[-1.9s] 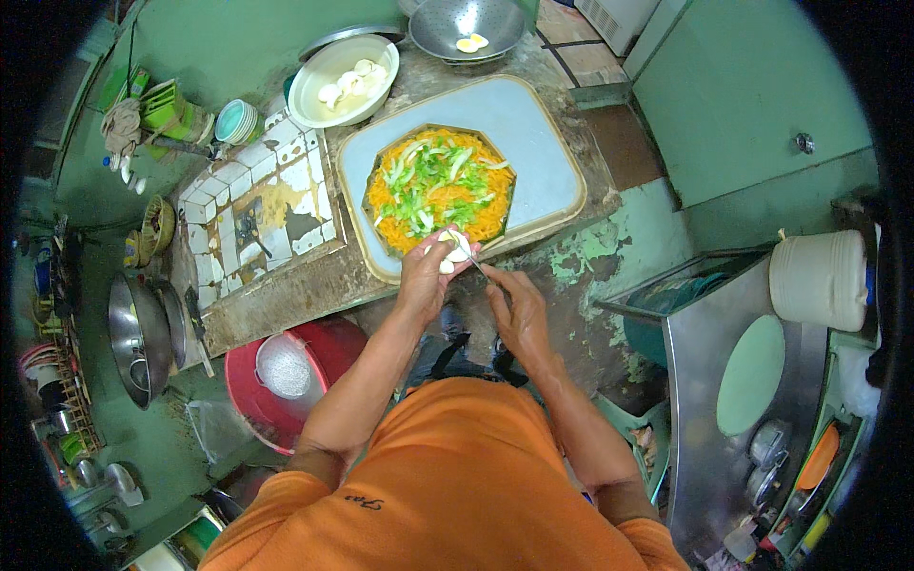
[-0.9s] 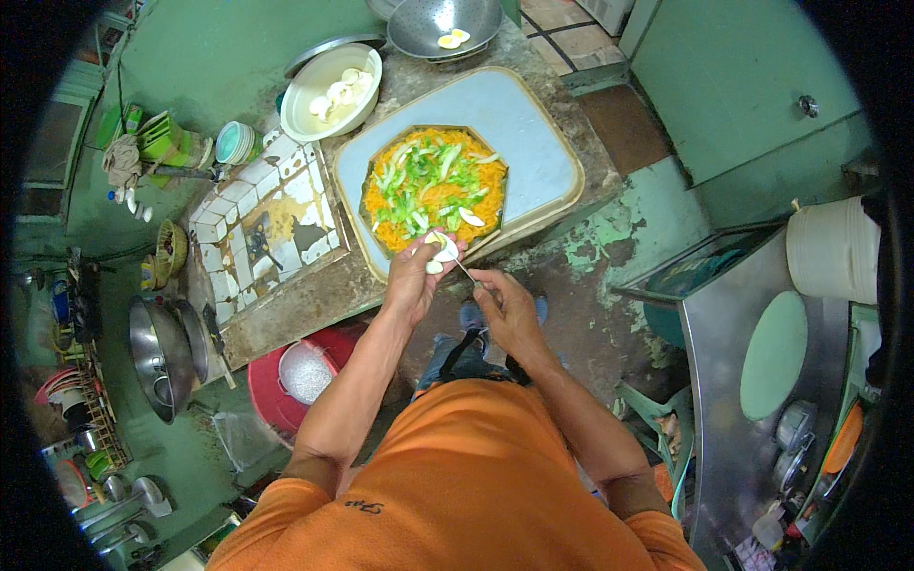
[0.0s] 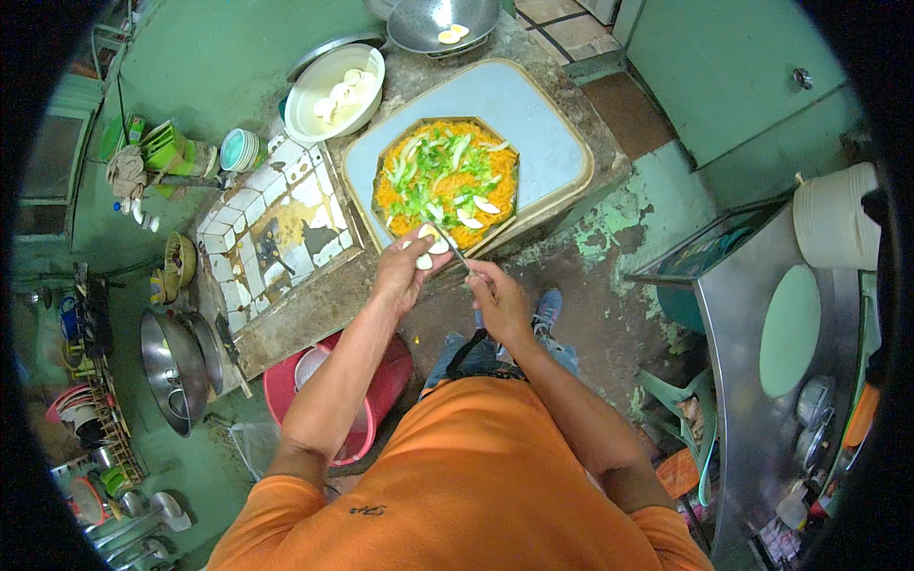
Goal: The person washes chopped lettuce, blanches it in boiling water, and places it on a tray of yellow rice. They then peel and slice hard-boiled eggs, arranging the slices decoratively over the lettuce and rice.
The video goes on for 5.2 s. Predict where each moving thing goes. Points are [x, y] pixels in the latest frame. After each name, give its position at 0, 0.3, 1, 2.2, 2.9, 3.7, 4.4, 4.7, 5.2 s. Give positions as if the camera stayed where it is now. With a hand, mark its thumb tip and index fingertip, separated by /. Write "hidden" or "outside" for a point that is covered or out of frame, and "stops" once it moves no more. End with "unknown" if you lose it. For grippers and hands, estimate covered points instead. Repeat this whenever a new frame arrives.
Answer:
small kitchen knife: [458, 254] [448, 267] [420, 269] [517, 211] [527, 208] [533, 176] [512, 158] [530, 117] [538, 168]
peeled hard-boiled egg: [430, 246] [424, 240] [404, 239] [490, 227] [494, 228] [505, 202] [499, 198] [486, 213] [486, 215]
left hand: [429, 236]/[433, 228] [425, 233]/[429, 221] [406, 230]/[413, 219] [485, 205]/[488, 197] [487, 213]/[482, 206] [490, 190]/[486, 182] [482, 186]/[480, 178] [469, 198]/[463, 190] [470, 197]/[466, 192]
right hand: [473, 281]/[470, 264] [453, 290]/[452, 274] [423, 291]/[425, 277] [543, 227]/[534, 213] [550, 212]/[537, 207] [553, 175]/[539, 173] [541, 148]/[531, 155] [555, 98]/[544, 103] [565, 195]/[552, 176]

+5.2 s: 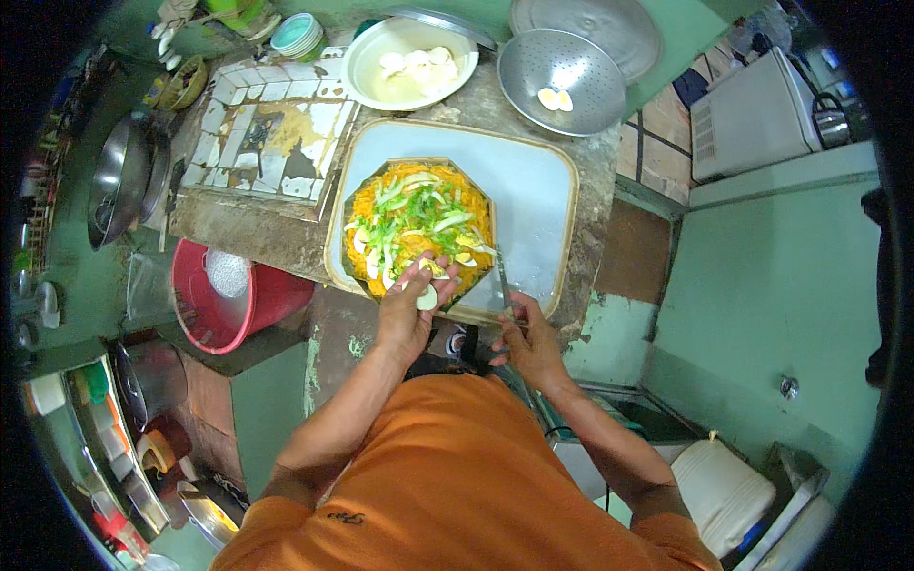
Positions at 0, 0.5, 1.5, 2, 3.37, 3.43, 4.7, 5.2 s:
small kitchen knife: [504, 284] [511, 293] [502, 236] [510, 229] [426, 295] [429, 293] [424, 290] [406, 283]
peeled hard-boiled egg: [427, 293] [434, 284] [468, 259] [328, 256] [414, 257] [415, 256] [407, 255] [392, 246]
left hand: [426, 270]/[430, 256] [437, 265]/[444, 251] [461, 236]/[465, 228] [345, 248]/[347, 234] [407, 255]/[421, 240] [410, 256]/[423, 240] [404, 252]/[413, 240] [390, 243]/[401, 233]
right hand: [502, 327]/[509, 299] [515, 323]/[520, 298] [519, 239]/[509, 237] [533, 251]/[524, 240] [436, 321]/[438, 302] [442, 319]/[443, 300] [429, 320]/[428, 306] [407, 302]/[410, 287]

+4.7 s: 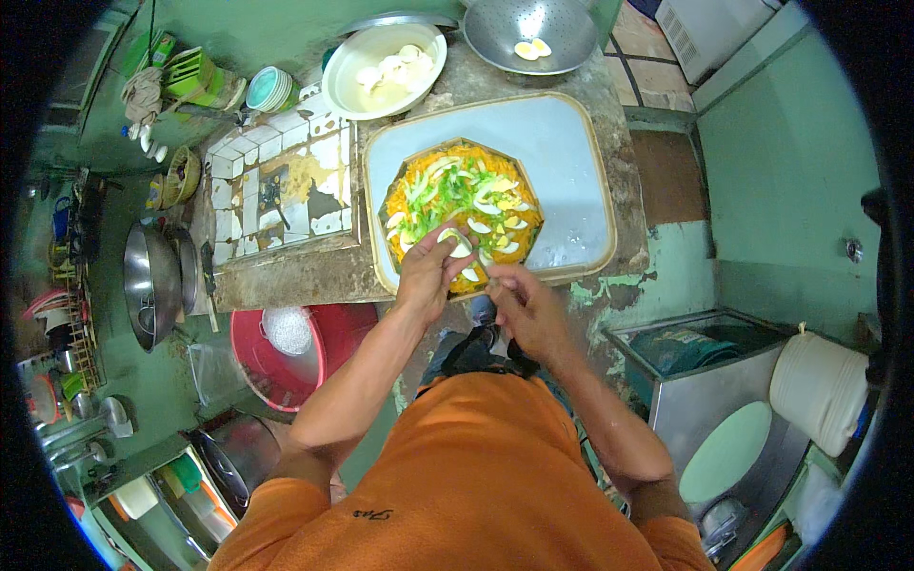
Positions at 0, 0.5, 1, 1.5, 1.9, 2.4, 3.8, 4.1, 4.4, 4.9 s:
small kitchen knife: [484, 268] [465, 269] [435, 267] [402, 257] [438, 269] [451, 249] [538, 167] [514, 212] [480, 275] [482, 286]
octagonal platter of yellow rice and lettuce: [461, 216] [461, 216] [461, 216] [461, 216] [461, 216] [461, 216] [460, 211] [448, 202] stops
peeled hard-boiled egg: [456, 243] [438, 240] [418, 231] [402, 219] [419, 224] [436, 212] [379, 210] [397, 295] [446, 259] [460, 265]
left hand: [451, 240]/[456, 227] [435, 236]/[442, 225] [418, 229]/[424, 218] [404, 216]/[409, 208] [417, 220]/[428, 211] [435, 211]/[443, 201] [377, 209]/[382, 197] [393, 294]/[398, 279] [437, 263]/[444, 247] [454, 265]/[462, 253]
right hand: [499, 296]/[494, 283] [471, 286]/[470, 272] [431, 290]/[434, 276] [393, 276]/[401, 261] [435, 290]/[440, 271] [460, 269]/[459, 256] [536, 189]/[542, 192] [481, 99]/[488, 95] [496, 291]/[489, 270] [501, 310]/[495, 292]

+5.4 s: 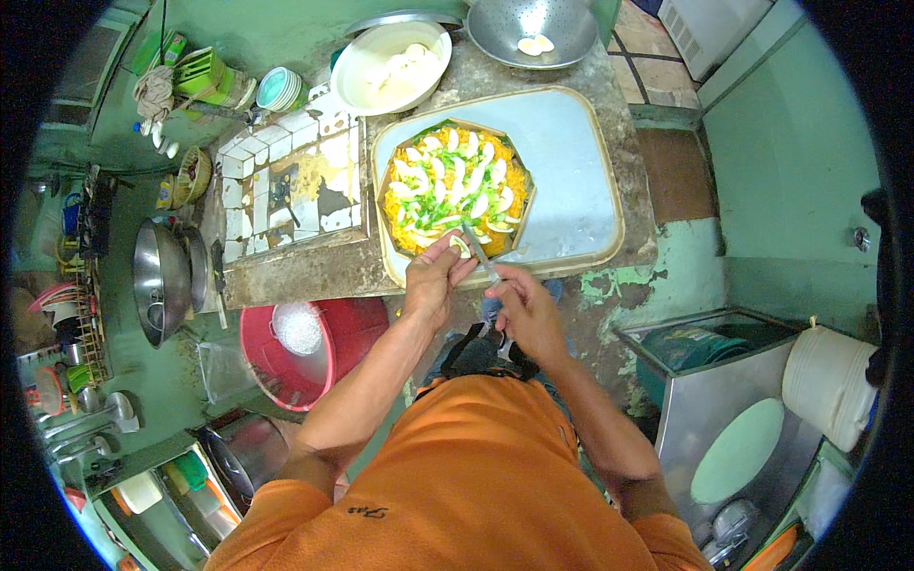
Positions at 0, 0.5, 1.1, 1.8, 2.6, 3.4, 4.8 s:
small kitchen knife: [483, 258] [469, 271] [518, 257] [565, 187] [613, 192] [613, 213] [449, 288]
peeled hard-boiled egg: [460, 246] [444, 248] [430, 235] hidden hidden hidden hidden
hard-boiled egg half: [528, 47] [528, 47] [528, 47] [528, 47] [528, 47] [551, 34] [438, 256]
left hand: [454, 247]/[461, 233] [438, 253]/[445, 239] [440, 245]/[423, 229] [384, 165]/[393, 158] [529, 41]/[515, 32] [557, 41]/[552, 28] [429, 255]/[443, 245]
right hand: [503, 289]/[496, 276] [481, 296]/[476, 284] [523, 282]/[516, 266] [548, 208]/[543, 202] [619, 212]/[608, 211] [621, 236]/[609, 230] [463, 309]/[464, 291]

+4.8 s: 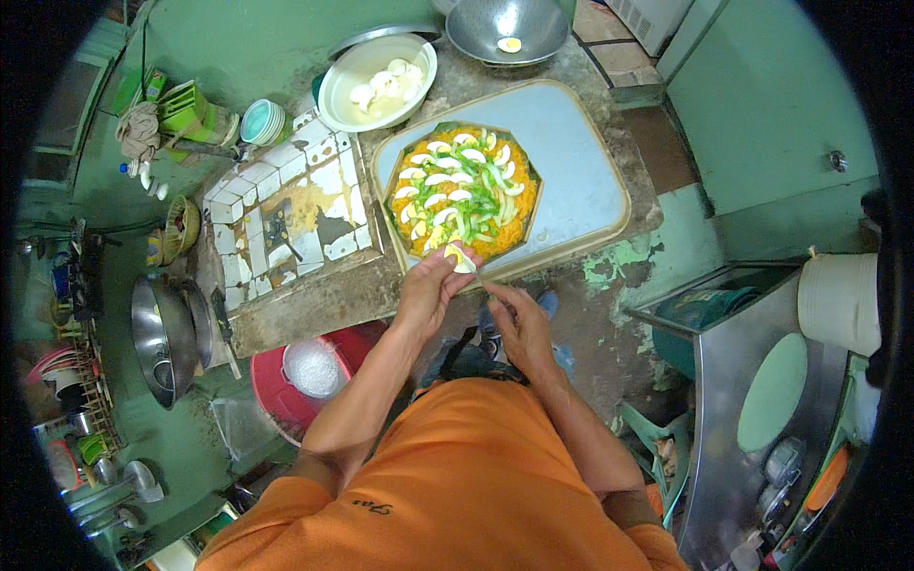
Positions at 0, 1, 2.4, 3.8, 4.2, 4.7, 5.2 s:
small kitchen knife: [478, 287] [501, 260] [531, 235] [546, 221] [579, 224] [621, 244] [576, 174]
hard-boiled egg half: [460, 258] [474, 247] [492, 230] [439, 235] hidden hidden hidden
hard-boiled egg half: [510, 44] [510, 44] [510, 44] [510, 44] [510, 44] [501, 55] [497, 134]
left hand: [452, 258]/[462, 246] [469, 246]/[475, 234] [488, 231]/[493, 221] [445, 237]/[434, 229] [475, 127]/[457, 116] [500, 59]/[504, 46] [504, 120]/[498, 107]
right hand: [497, 305]/[494, 287] [521, 282]/[516, 268] [553, 250]/[542, 239] [569, 231]/[555, 226] [606, 243]/[592, 237] [639, 267]/[630, 259] [594, 204]/[585, 191]

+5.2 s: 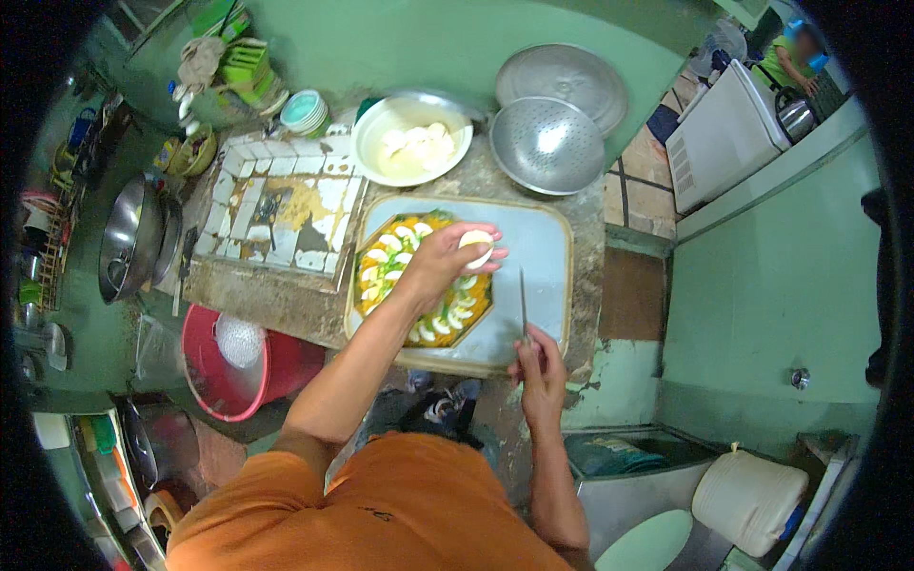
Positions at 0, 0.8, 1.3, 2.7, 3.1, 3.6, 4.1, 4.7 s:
small kitchen knife: [524, 314] [411, 351] [419, 336] [444, 348] [461, 312] [466, 295] [455, 321] [435, 319]
hard-boiled egg half: [476, 248] [395, 328] [400, 318] [427, 317] [435, 308] [438, 292] [426, 308] [407, 300]
left hand: [485, 243]/[489, 226] [389, 324]/[402, 313] [398, 315]/[406, 305] [421, 315]/[427, 304] [428, 306]/[433, 295] [435, 292]/[438, 282] [424, 310]/[428, 298] [404, 304]/[410, 290]
right hand: [524, 347]/[525, 331] [422, 374]/[423, 358] [432, 365]/[428, 353] [466, 358]/[461, 343] [479, 330]/[474, 328] [492, 310]/[484, 302] [476, 337]/[471, 324] [458, 332]/[452, 321]

